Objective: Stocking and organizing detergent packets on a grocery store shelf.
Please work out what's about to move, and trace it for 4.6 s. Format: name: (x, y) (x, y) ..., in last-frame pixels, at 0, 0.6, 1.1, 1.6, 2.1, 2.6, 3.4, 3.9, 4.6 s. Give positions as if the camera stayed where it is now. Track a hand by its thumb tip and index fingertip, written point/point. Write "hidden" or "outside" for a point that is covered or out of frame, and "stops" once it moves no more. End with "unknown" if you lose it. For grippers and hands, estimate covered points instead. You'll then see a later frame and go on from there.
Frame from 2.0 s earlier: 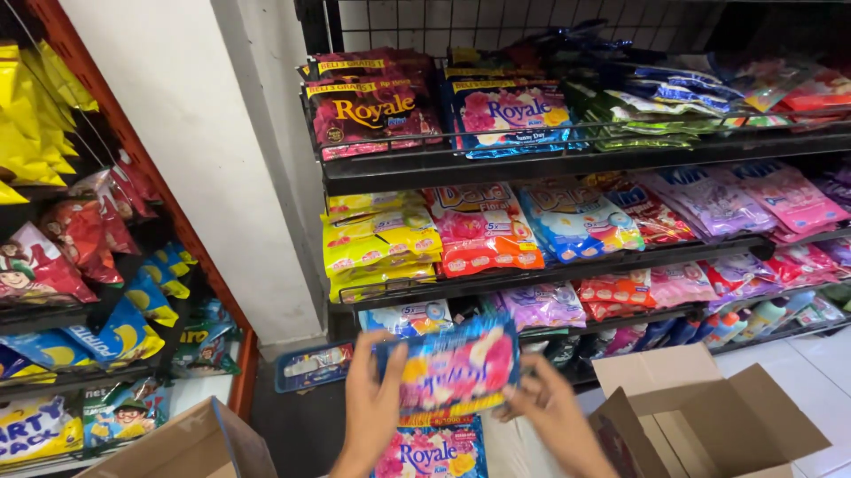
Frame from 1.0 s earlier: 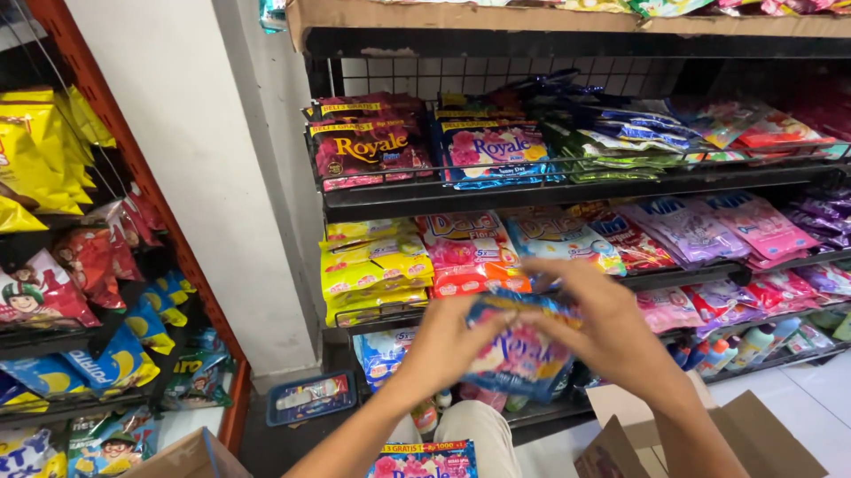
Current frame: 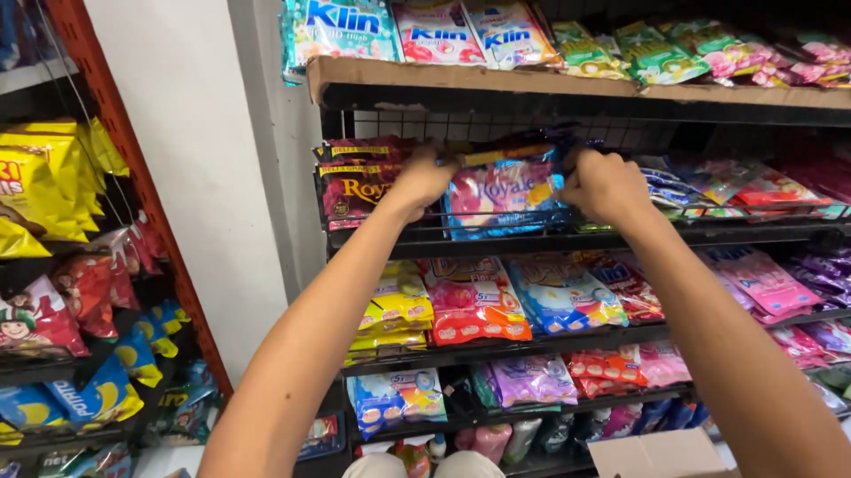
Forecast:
blue Royale detergent packet: (501, 194) (503, 207) (509, 229) (509, 229) (509, 229) (509, 229) (509, 229) hidden hidden
blue Royale detergent packet: outside outside outside outside outside outside outside (550, 273) (505, 210)
left hand: (457, 153)/(448, 146) (495, 140)/(460, 126) (441, 363)/(437, 329) outside outside outside/(389, 476) outside (479, 287)/(475, 263) (457, 219)/(428, 207)
right hand: (558, 189)/(574, 176) (529, 218)/(538, 211) (515, 444)/(519, 421) outside outside outside outside (610, 252)/(606, 238) (563, 215)/(575, 193)

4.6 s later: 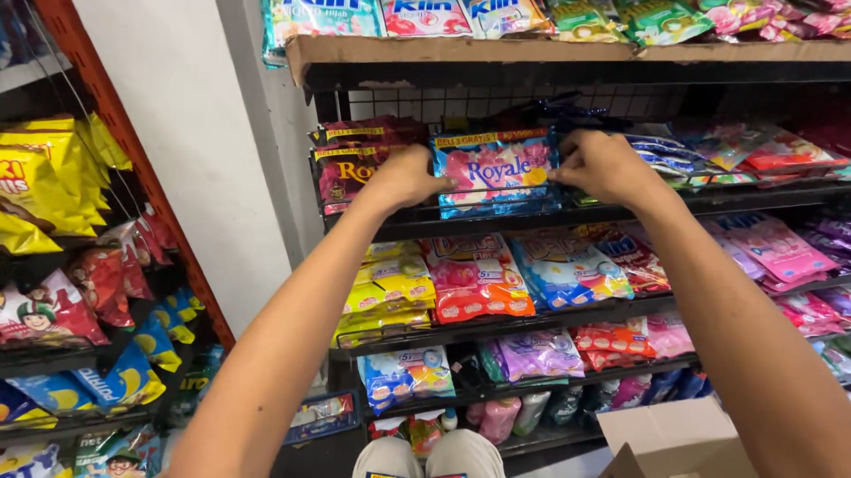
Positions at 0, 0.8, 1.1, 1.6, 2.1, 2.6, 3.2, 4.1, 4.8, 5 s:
blue Royale detergent packet: (496, 173) (493, 168) (496, 183) (487, 183) (489, 181) (499, 178) (504, 192) (504, 192) hidden hidden
blue Royale detergent packet: hidden hidden hidden hidden hidden hidden outside (495, 347) (519, 157) (510, 171)
left hand: (452, 185)/(424, 175) (457, 199)/(438, 187) (466, 173)/(438, 170) (457, 183)/(434, 193) (468, 181)/(442, 205) (465, 176)/(439, 187) (415, 439)/(403, 409) (449, 348)/(456, 337) (473, 160)/(459, 131) (467, 178)/(445, 145)
right hand: (555, 176)/(567, 154) (537, 194)/(560, 143) (539, 179)/(557, 146) (492, 195)/(504, 203) (497, 196)/(509, 209) (516, 180)/(539, 202) outside/(435, 468) (561, 349)/(556, 305) (569, 140)/(582, 127) (552, 168)/(569, 122)

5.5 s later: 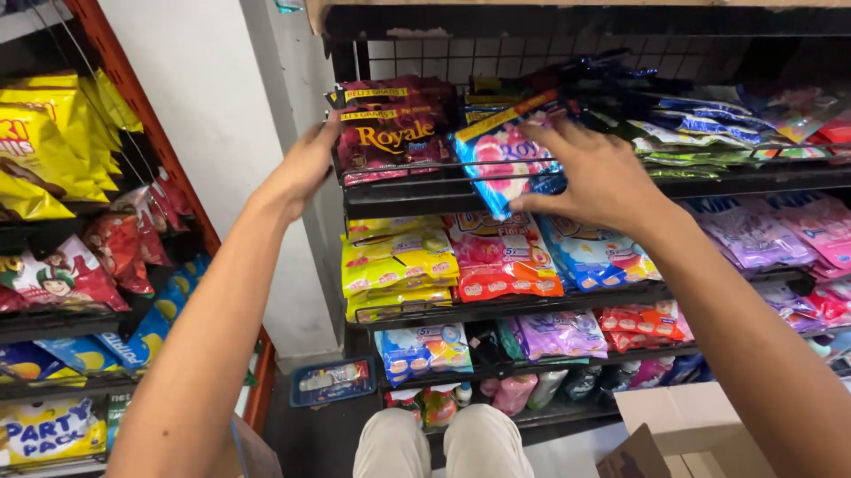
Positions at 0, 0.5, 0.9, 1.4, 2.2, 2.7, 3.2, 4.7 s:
blue Royale detergent packet: (512, 155) (508, 158) (507, 160) (521, 150) (512, 133) (522, 152) (592, 166) (592, 166)
maroon Royale detergent packet: (392, 142) (404, 132) (407, 137) (367, 147) (367, 147) (367, 147) (397, 146) (429, 153)
left hand: (339, 119)/(326, 125) (378, 135)/(339, 94) (378, 97)/(376, 105) (468, 128)/(453, 122) (479, 174)/(448, 85) (459, 178)/(444, 161) (369, 125)/(326, 94) outside
right hand: (518, 204)/(526, 128) (508, 189)/(530, 121) (504, 191)/(534, 126) (518, 184)/(530, 136) (537, 175)/(511, 124) (539, 160)/(543, 169) (526, 245)/(531, 236) (516, 465)/(519, 403)

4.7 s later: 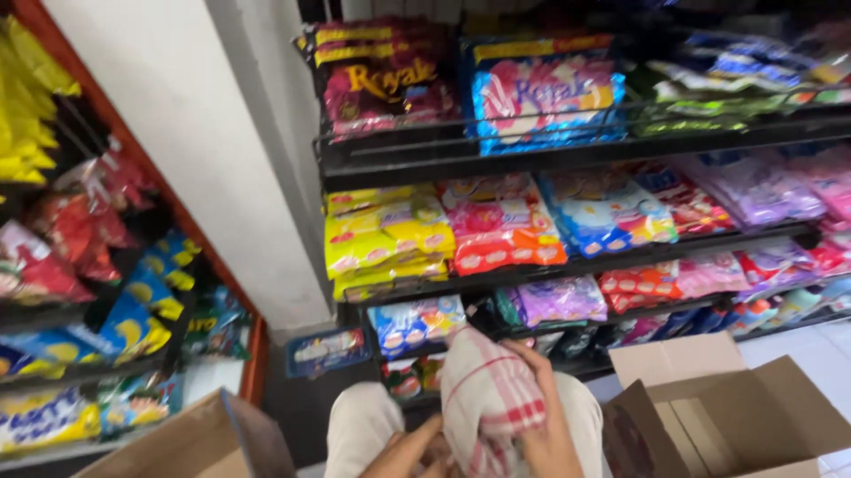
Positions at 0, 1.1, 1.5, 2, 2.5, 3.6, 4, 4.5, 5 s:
white cloth with red stripes: (487, 398) (503, 136) (489, 161) (417, 185) (587, 173) (458, 186) (467, 184) (513, 187) (460, 189)
left hand: (386, 446)/(393, 423) (349, 167)/(374, 167) (322, 174)/(371, 161) (317, 198)/(361, 157) (298, 202)/(364, 167) (321, 194)/(365, 190) (322, 186)/(361, 190) (310, 190)/(353, 187) (289, 200)/(360, 191)
right hand: (501, 406)/(504, 350) (464, 187)/(524, 137) (510, 201)/(505, 160) (421, 226)/(423, 179) (571, 212)/(580, 172) (450, 207)/(473, 155) (451, 206)/(471, 150) (517, 184)/(544, 146) (444, 210)/(460, 160)

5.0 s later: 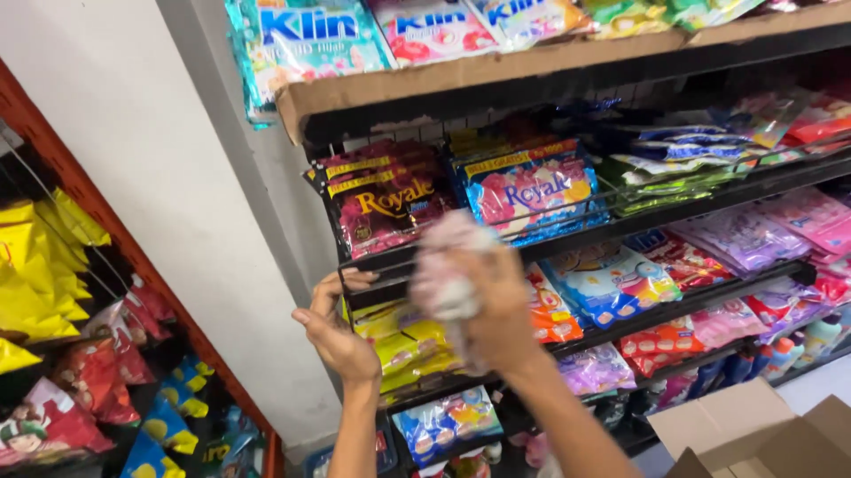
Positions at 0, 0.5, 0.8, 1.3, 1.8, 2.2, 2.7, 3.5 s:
white cloth with red stripes: (449, 276) (533, 264) (601, 266) (550, 276) (472, 300) (516, 244) (460, 304) (494, 261)
left hand: (292, 313)/(357, 291) (295, 311)/(359, 290) (294, 310)/(360, 292) (291, 323)/(354, 289) (270, 334)/(351, 296) (274, 329)/(348, 290) (269, 340)/(354, 295) (278, 328)/(352, 289)
right hand: (439, 297)/(444, 251) (551, 269)/(559, 229) (604, 270)/(623, 235) (567, 280)/(565, 237) (471, 311)/(469, 266) (495, 256)/(511, 222) (450, 320)/(449, 284) (469, 284)/(448, 256)

